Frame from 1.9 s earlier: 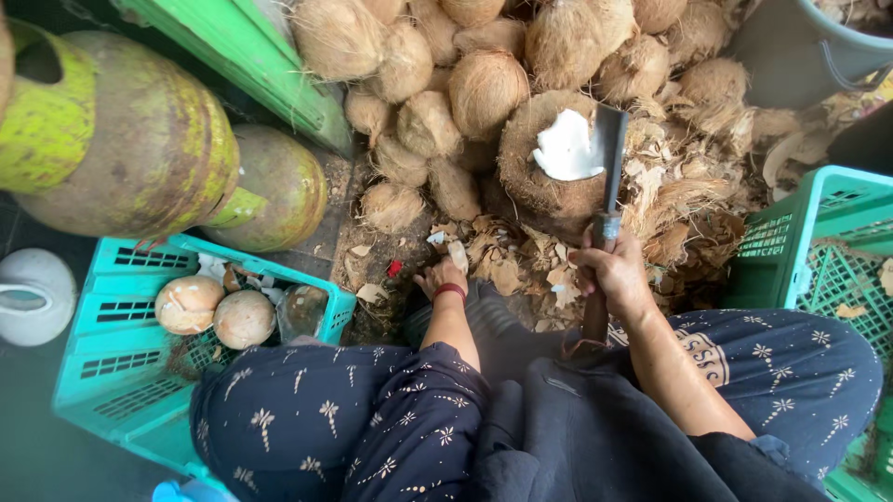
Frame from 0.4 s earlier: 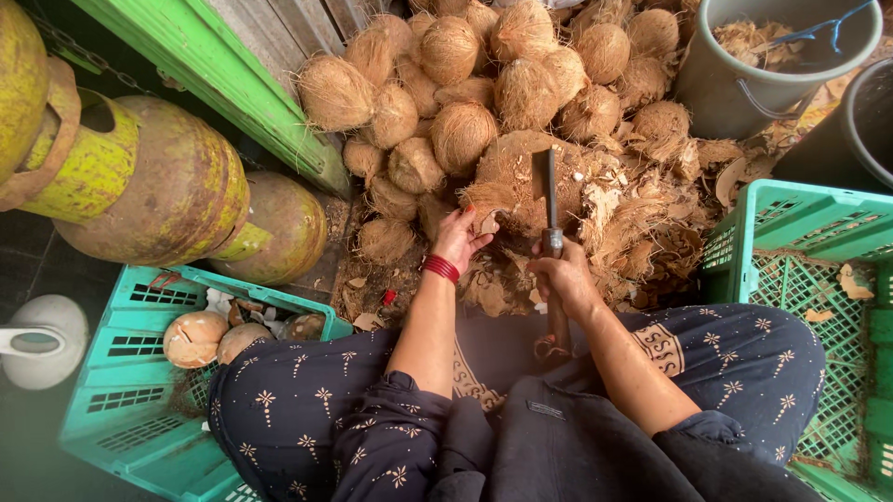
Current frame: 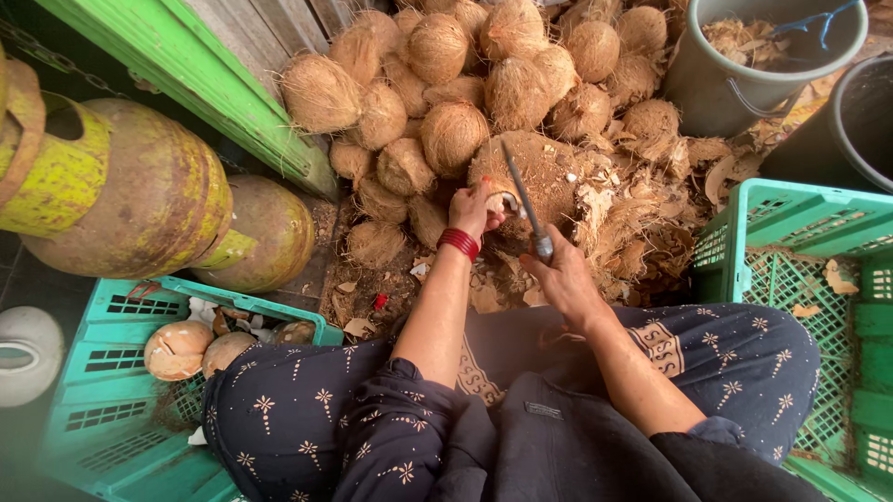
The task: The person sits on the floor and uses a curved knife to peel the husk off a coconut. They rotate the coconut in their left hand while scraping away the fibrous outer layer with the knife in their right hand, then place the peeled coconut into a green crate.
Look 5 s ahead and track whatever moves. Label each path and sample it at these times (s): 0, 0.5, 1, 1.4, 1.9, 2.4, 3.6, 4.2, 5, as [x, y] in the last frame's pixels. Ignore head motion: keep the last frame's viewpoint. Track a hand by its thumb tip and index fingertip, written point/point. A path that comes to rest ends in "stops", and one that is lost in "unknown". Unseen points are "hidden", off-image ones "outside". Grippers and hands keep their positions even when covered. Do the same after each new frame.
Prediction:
dark-bladed knife with wooden handle: [534, 226] [533, 225] [521, 225] [527, 221] [519, 220] [517, 218] [541, 207] [547, 202] [533, 225]
left hand: [484, 185]/[490, 184] [475, 166]/[472, 175] [472, 169]/[470, 180] [479, 168]/[475, 177] [476, 167]/[473, 177] [494, 169]/[474, 169] [493, 167]/[483, 178] [496, 165]/[488, 175] [477, 169]/[478, 184]
right hand: [527, 259]/[535, 259] [520, 263]/[528, 258] [520, 266]/[528, 262] [523, 264]/[529, 263] [518, 256]/[526, 250] [510, 250]/[519, 246] [524, 252]/[539, 250] [529, 250]/[540, 246] [531, 264]/[524, 249]

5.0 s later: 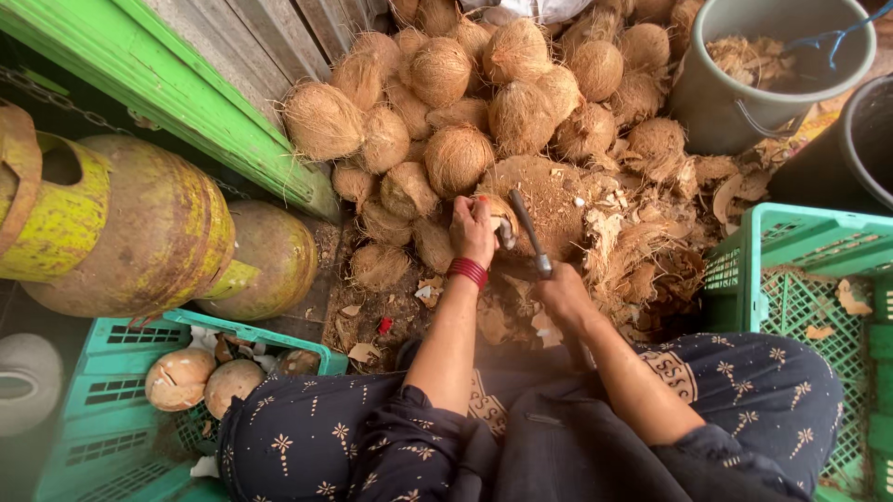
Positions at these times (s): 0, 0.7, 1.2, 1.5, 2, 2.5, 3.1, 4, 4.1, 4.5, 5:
coconut piece with white flesh: [498, 219] [499, 217] [487, 223] [485, 231] [493, 225] [497, 222] [500, 222] stops
left hand: [482, 194]/[483, 209] [475, 197]/[482, 212] [468, 214]/[476, 225] [485, 222]/[448, 223] [499, 221]/[486, 232] [511, 215]/[497, 229] [505, 217]/[486, 221] [494, 187]/[486, 201] stops

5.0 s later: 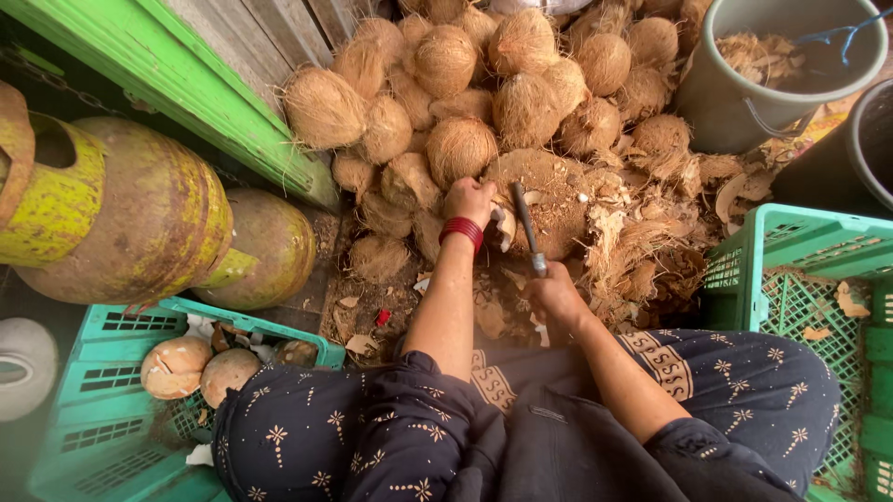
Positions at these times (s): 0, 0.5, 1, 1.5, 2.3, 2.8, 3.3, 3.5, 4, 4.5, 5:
dark-bladed knife with wooden handle: [533, 247] [530, 249] [521, 252] [524, 251] [537, 239] [553, 237] [557, 232] [535, 245] [530, 253] [560, 240] [544, 259]
coconut piece with white flesh: [502, 220] [498, 224] [497, 224] [499, 225] [503, 220] [508, 219] [506, 220] [510, 220] [494, 225] [500, 224] [480, 221]
left hand: [491, 183]/[485, 200] [482, 184]/[480, 201] [476, 185]/[484, 202] [481, 178]/[484, 197] [480, 179]/[485, 189] [486, 173]/[489, 185] [482, 177]/[485, 189] [487, 173]/[488, 185] [479, 199]/[475, 202] [485, 231]/[466, 212] [452, 224]/[460, 224]
right hand: [522, 288]/[528, 281] [523, 291]/[529, 285] [513, 291]/[522, 288] [520, 291]/[527, 287] [520, 283]/[536, 278] [528, 277]/[537, 277] [534, 275]/[544, 275] [520, 285]/[528, 289] [527, 288]/[533, 282] [544, 278]/[546, 276] [528, 299]/[535, 298]

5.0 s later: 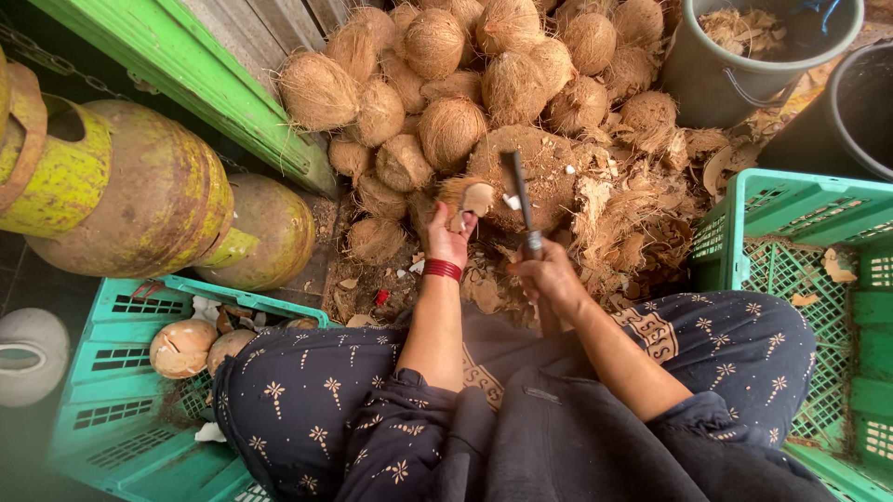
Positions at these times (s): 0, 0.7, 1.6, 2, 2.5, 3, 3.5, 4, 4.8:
coconut piece with white flesh: [469, 197] [483, 204] [485, 191] [491, 205] [502, 203] [502, 203] [496, 195] stops
left hand: [442, 200]/[450, 200] [512, 211]/[466, 183] [498, 213]/[487, 194] [503, 217]/[494, 224] [514, 224]/[502, 210] [515, 218]/[517, 201] [503, 219]/[506, 213] [501, 198]/[507, 205] [500, 220]/[496, 202]

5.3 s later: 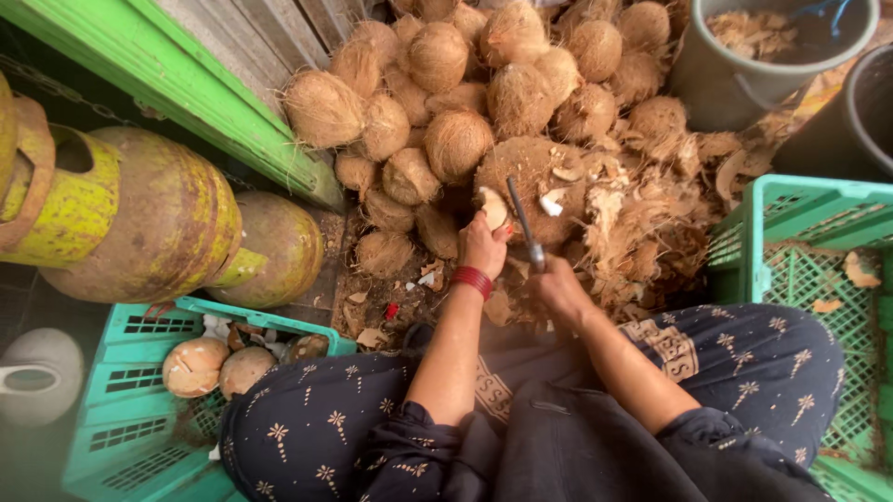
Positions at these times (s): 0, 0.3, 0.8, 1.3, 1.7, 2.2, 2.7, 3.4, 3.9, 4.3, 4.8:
dark-bladed knife with wooden handle: [532, 243] [529, 235] [539, 231] [533, 237] [540, 237] [536, 236] [533, 227] [534, 239] [541, 225] [533, 241] [539, 237]
right hand: [523, 285]/[525, 282] [523, 280]/[534, 276] [534, 280]/[543, 273] [529, 279]/[539, 277] [539, 284]/[544, 282] [528, 281]/[536, 277] [524, 272]/[531, 267] [531, 281]/[536, 280] [522, 271]/[534, 265] [530, 283]/[535, 282] [529, 283]/[538, 280]

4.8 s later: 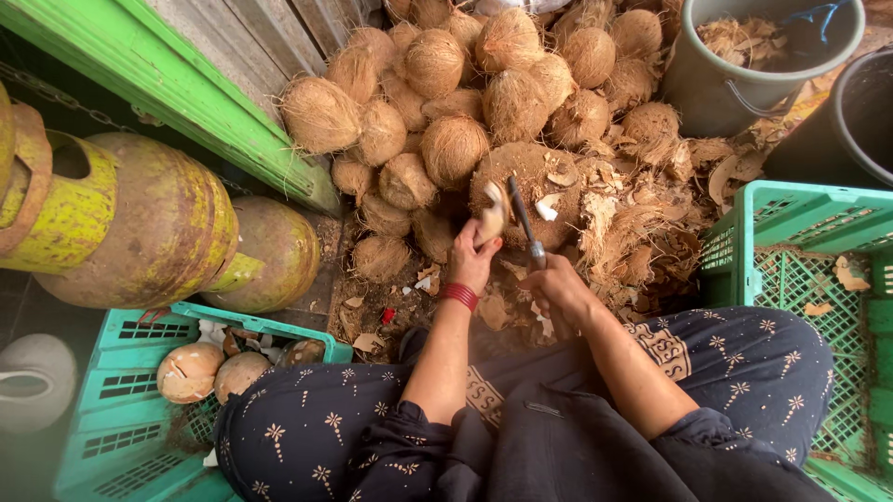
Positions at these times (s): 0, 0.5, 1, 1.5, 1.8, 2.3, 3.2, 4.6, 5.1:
dark-bladed knife with wooden handle: [532, 240] [538, 236] [538, 243] [544, 235] [544, 235] [532, 248] [524, 257] [548, 242] [546, 231]
coconut piece with white flesh: [491, 215] [497, 221] [503, 227] [482, 224] [482, 215] [479, 226] [477, 239] [508, 213] [508, 216]
left hand: [500, 235]/[495, 227] [492, 237]/[500, 225] [467, 237]/[459, 226] [481, 233]/[459, 218] [472, 219]/[457, 194] [472, 219]/[470, 210] [471, 219]/[474, 210] [504, 189]/[480, 183] [484, 175]/[485, 182]
right hand: [523, 286]/[531, 282] [528, 283]/[539, 280] [531, 285]/[537, 281] [530, 277]/[537, 273] [530, 272]/[536, 271] [523, 284]/[532, 284] [524, 297]/[533, 292] [533, 285]/[545, 283] [533, 272]/[545, 269]

